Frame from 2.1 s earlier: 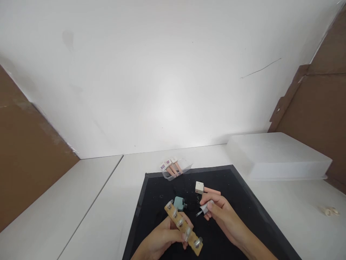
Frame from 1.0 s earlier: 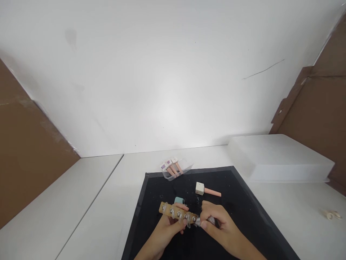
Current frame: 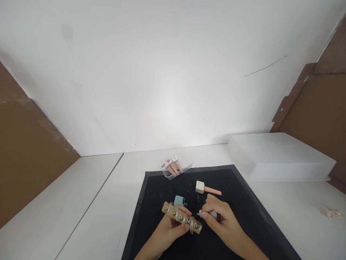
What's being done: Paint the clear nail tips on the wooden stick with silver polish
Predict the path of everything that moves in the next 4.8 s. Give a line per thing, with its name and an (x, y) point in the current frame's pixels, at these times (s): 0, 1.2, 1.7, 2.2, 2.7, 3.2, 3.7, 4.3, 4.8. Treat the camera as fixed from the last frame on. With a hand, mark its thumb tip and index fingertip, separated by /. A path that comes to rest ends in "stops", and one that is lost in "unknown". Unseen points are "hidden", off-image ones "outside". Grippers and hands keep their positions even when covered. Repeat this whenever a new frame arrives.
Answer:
silver nail polish brush cap: (209, 214) (206, 215) (206, 218) (209, 211) (205, 209) (206, 221) (205, 211) (205, 219) (207, 218)
right hand: (201, 210)/(204, 224) (196, 214)/(199, 224) (195, 219)/(198, 230) (201, 206)/(204, 218) (201, 205)/(202, 216) (206, 221)/(201, 229) (202, 207)/(199, 214) (201, 216)/(198, 224) (203, 213)/(201, 223)

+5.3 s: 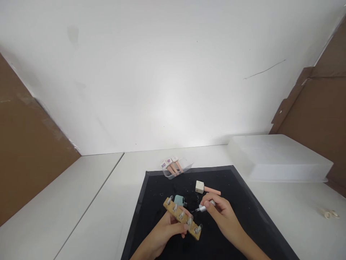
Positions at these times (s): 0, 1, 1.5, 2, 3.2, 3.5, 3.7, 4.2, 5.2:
wooden nail-tip holder stick: (183, 218) (181, 215) stops
silver nail polish brush cap: (207, 205) (205, 204) (204, 203) (202, 208) (203, 212) (204, 212) (203, 213) (204, 210) (206, 207)
left hand: (189, 228)/(190, 217) (187, 222)/(188, 212) (186, 220)/(187, 211) (186, 219)/(186, 210) (188, 222)/(188, 212) (188, 222)/(188, 212) (188, 222)/(188, 212) stops
right hand: (203, 200)/(202, 210) (201, 206)/(200, 204) (202, 205)/(200, 201) (200, 211)/(196, 206) (200, 211)/(197, 213) (199, 212)/(198, 214) (198, 211)/(198, 215) (200, 211)/(199, 214) (202, 204)/(203, 210)

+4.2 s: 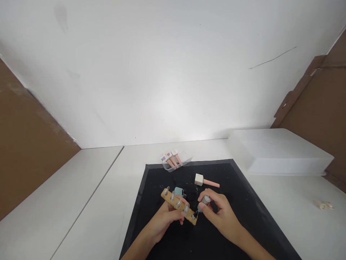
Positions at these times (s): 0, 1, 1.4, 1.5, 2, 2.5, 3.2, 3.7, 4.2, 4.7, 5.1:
wooden nail-tip holder stick: (179, 206) (179, 207) (179, 207) (180, 207) (180, 208) (180, 208) (179, 205) (178, 205) (182, 211) stops
silver nail polish brush cap: (204, 203) (206, 200) (203, 203) (201, 204) (202, 200) (206, 196) (203, 203) (206, 200) (201, 205) (201, 203) (205, 201)
left hand: (185, 215)/(186, 205) (184, 215)/(186, 205) (185, 216)/(186, 205) (186, 216)/(187, 206) (187, 217)/(188, 207) (186, 217)/(187, 208) (182, 211)/(184, 202) (182, 211)/(184, 203) (188, 220)/(189, 209) (188, 221)/(189, 210) (189, 223)/(191, 211)
right hand: (199, 203)/(199, 207) (201, 197)/(203, 203) (198, 202)/(197, 204) (196, 203)/(196, 206) (198, 196)/(204, 206) (202, 189)/(207, 201) (201, 201)/(198, 202) (203, 197)/(202, 200) (200, 201)/(196, 203) (198, 201)/(196, 203) (204, 200)/(200, 200)

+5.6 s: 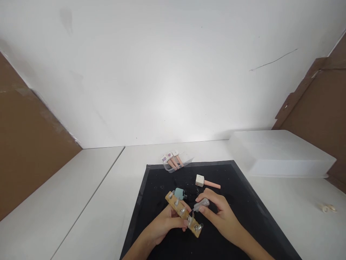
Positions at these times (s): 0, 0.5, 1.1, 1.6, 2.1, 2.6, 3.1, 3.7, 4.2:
silver nail polish brush cap: (202, 204) (202, 213) (205, 205) (201, 207) stops
right hand: (198, 205)/(196, 205) (201, 216)/(196, 213) (202, 203)/(199, 204) (197, 204)/(195, 205) (199, 206)/(195, 205) (201, 209)/(194, 202) (200, 207)/(193, 199) (202, 210)/(193, 200) (201, 211)/(192, 202)

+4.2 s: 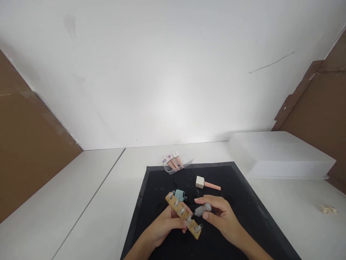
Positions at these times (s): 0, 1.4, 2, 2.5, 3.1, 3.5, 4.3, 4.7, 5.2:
right hand: (202, 213)/(193, 204) (204, 219)/(191, 205) (203, 221)/(191, 208) (202, 215)/(194, 204) (200, 210)/(194, 200) (200, 216)/(191, 207) (199, 208)/(193, 200) (200, 215)/(192, 207) (204, 213)/(193, 204)

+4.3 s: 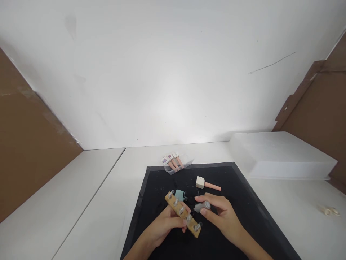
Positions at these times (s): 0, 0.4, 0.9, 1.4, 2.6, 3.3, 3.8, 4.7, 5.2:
silver nail polish brush cap: (202, 207) (201, 213) (204, 211) (204, 206) (203, 212) (201, 212) (203, 211) (205, 209) (203, 214)
right hand: (199, 208)/(193, 200) (200, 215)/(191, 207) (203, 213)/(193, 204) (203, 208)/(194, 199) (200, 214)/(193, 207) (197, 214)/(192, 208) (203, 209)/(195, 203) (204, 209)/(200, 212) (200, 215)/(196, 218)

